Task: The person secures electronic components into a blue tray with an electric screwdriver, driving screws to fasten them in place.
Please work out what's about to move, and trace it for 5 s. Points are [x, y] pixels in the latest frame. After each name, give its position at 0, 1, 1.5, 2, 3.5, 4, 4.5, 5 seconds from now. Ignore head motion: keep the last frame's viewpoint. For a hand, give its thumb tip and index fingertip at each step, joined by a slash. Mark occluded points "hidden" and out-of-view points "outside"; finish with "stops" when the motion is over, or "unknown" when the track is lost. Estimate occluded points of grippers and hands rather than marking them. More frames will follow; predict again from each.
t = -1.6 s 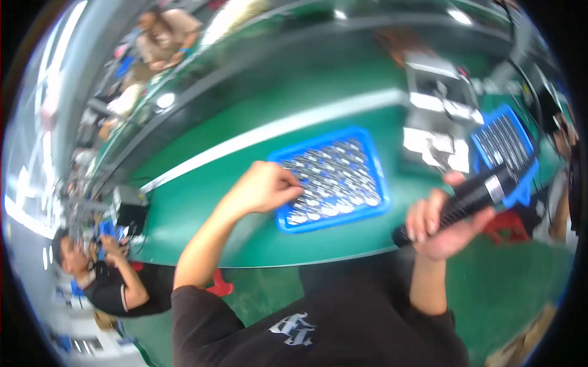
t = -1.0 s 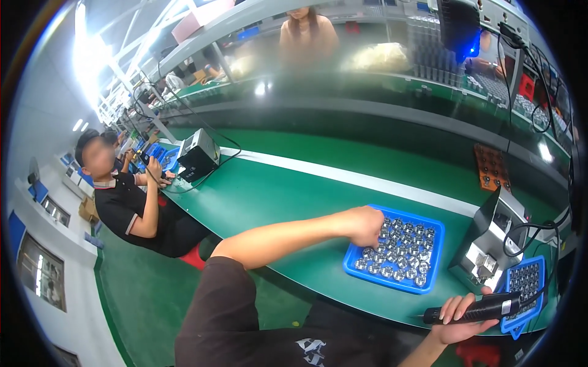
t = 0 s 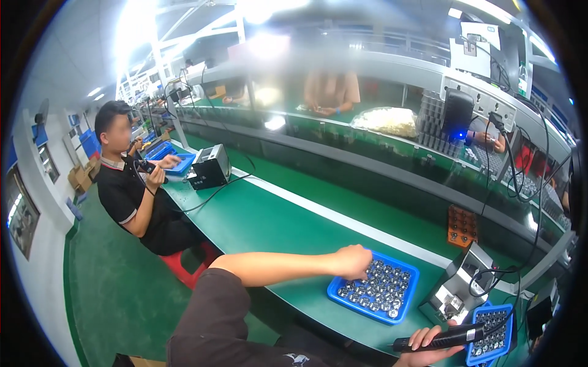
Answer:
black electric screwdriver: [445, 339] [445, 344] [444, 344] [446, 342] [484, 340] [499, 282] [430, 266] [400, 245]
left hand: [363, 278]/[358, 272] [358, 276]/[355, 271] [357, 276]/[355, 273] [356, 273]/[353, 268] [363, 277]/[363, 272] [353, 257]/[353, 256] [334, 281]/[344, 272] [335, 282]/[344, 275]
right hand: [462, 352]/[460, 320] [455, 359]/[446, 325] [454, 360]/[444, 325] [452, 359]/[437, 323] [490, 359]/[483, 316] [512, 286]/[495, 269] [452, 282]/[432, 235] [416, 258]/[386, 230]

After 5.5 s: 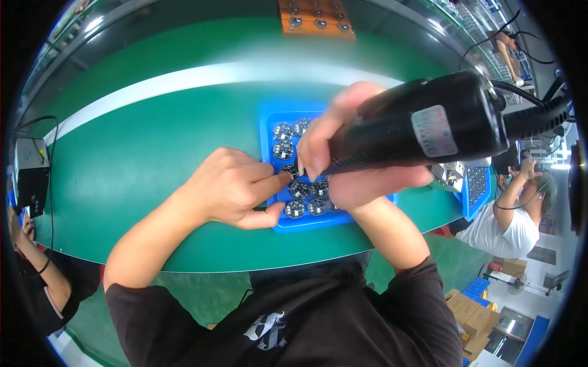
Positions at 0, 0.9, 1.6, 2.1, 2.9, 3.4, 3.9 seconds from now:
black electric screwdriver: [409, 127] [542, 201] [517, 188] [436, 156] [393, 154] [457, 167] [535, 179]
left hand: [275, 201]/[279, 180] [265, 191]/[273, 178] [269, 189]/[277, 176] [271, 199]/[277, 178] [271, 203]/[272, 183] [266, 211]/[268, 182] [265, 201]/[266, 180]
right hand: [441, 188]/[323, 92] [549, 227]/[536, 165] [533, 214]/[503, 142] [477, 206]/[360, 88] [410, 231]/[302, 126] [473, 240]/[396, 107] [542, 200]/[528, 156]

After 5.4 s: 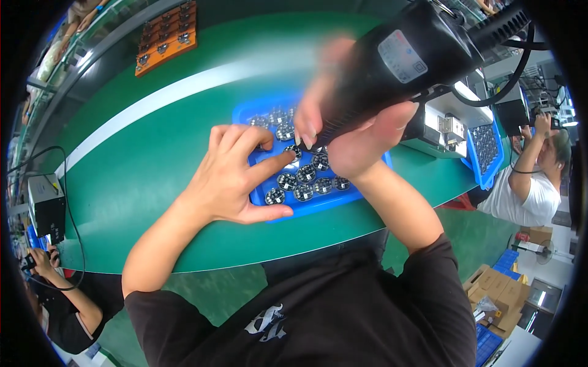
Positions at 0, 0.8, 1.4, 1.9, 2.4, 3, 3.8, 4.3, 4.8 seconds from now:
black electric screwdriver: [381, 78] [539, 153] [527, 116] [541, 127] [544, 133] [532, 127] [407, 87] [374, 84] [368, 78]
left hand: [287, 211]/[286, 158] [282, 215]/[281, 154] [278, 212]/[277, 152] [278, 207]/[282, 165] [271, 198]/[275, 161] [272, 194]/[274, 158] [280, 198]/[280, 159] [280, 197]/[278, 158] [294, 198]/[280, 163]
right hand: [425, 117]/[308, 45] [548, 206]/[493, 108] [540, 133]/[506, 99] [570, 187]/[498, 41] [567, 160]/[535, 100] [541, 145]/[513, 102] [465, 147]/[311, 38] [435, 119]/[298, 61] [403, 142]/[296, 82]

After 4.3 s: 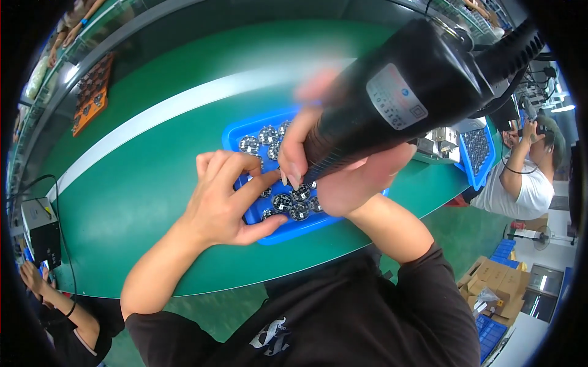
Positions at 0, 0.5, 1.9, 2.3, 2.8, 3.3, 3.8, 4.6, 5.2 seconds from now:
black electric screwdriver: [377, 110] [368, 102] [520, 155] [450, 102] [425, 95] [411, 96] [493, 125] [506, 124] [433, 92]
left hand: [277, 218]/[273, 179] [291, 218]/[276, 184] [291, 236]/[294, 181] [309, 234]/[307, 170] [312, 231]/[302, 171] [317, 227]/[305, 169] [310, 226]/[302, 173] [294, 203]/[287, 166] [301, 209]/[294, 165]
right hand: [442, 153]/[292, 81] [408, 174]/[290, 105] [547, 174]/[506, 100] [498, 138]/[373, 51] [459, 130]/[345, 55] [445, 157]/[321, 73] [524, 160]/[443, 55] [537, 136]/[498, 91] [472, 136]/[334, 56]

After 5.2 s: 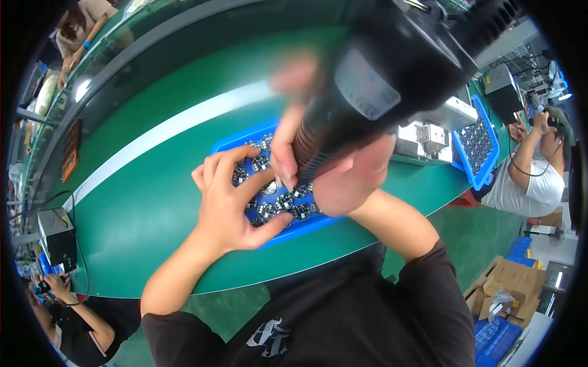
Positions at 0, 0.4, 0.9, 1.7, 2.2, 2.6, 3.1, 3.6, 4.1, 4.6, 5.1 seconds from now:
black electric screwdriver: [367, 92] [356, 105] [325, 115] [534, 129] [509, 143] [486, 111] [374, 90] [367, 89] [360, 107] [504, 107] [499, 111]
left hand: [282, 216]/[273, 175] [285, 217]/[271, 178] [301, 223]/[274, 184] [296, 231]/[281, 180] [301, 239]/[300, 204] [300, 228]/[302, 196] [315, 213]/[296, 172] [317, 213]/[299, 172] [327, 214]/[300, 172] [305, 210]/[288, 172] [305, 210]/[291, 173]
right hand: [401, 134]/[279, 73] [371, 132]/[270, 94] [340, 177]/[266, 115] [555, 148]/[518, 96] [535, 172]/[485, 100] [524, 168]/[396, 47] [410, 129]/[309, 69] [391, 130]/[312, 74] [389, 138]/[322, 89] [536, 155]/[457, 47] [533, 117]/[489, 79]

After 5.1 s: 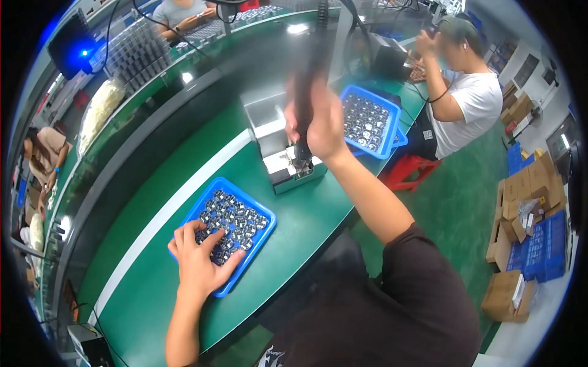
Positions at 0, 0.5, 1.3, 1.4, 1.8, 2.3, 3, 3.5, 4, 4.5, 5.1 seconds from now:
black electric screwdriver: [304, 103] [231, 142] [207, 177] [206, 179] [206, 194] [208, 181] [317, 99] [279, 118] [214, 144] [213, 151] [206, 153]
left hand: [240, 255]/[219, 236] [235, 255]/[216, 235] [240, 258]/[216, 239] [240, 258]/[216, 239] [242, 257]/[218, 244] [246, 256]/[220, 237] [242, 259]/[217, 242] [238, 248]/[216, 235] [244, 246]/[222, 235] [246, 238]/[225, 219] [250, 239]/[225, 220]
right hand: [328, 78]/[290, 86] [256, 146]/[199, 149] [218, 179]/[188, 187] [215, 180]/[188, 188] [221, 205]/[187, 197] [222, 194]/[188, 180] [336, 92]/[295, 96] [331, 111]/[239, 109] [231, 150]/[188, 146] [224, 162]/[196, 155] [217, 169]/[193, 162]

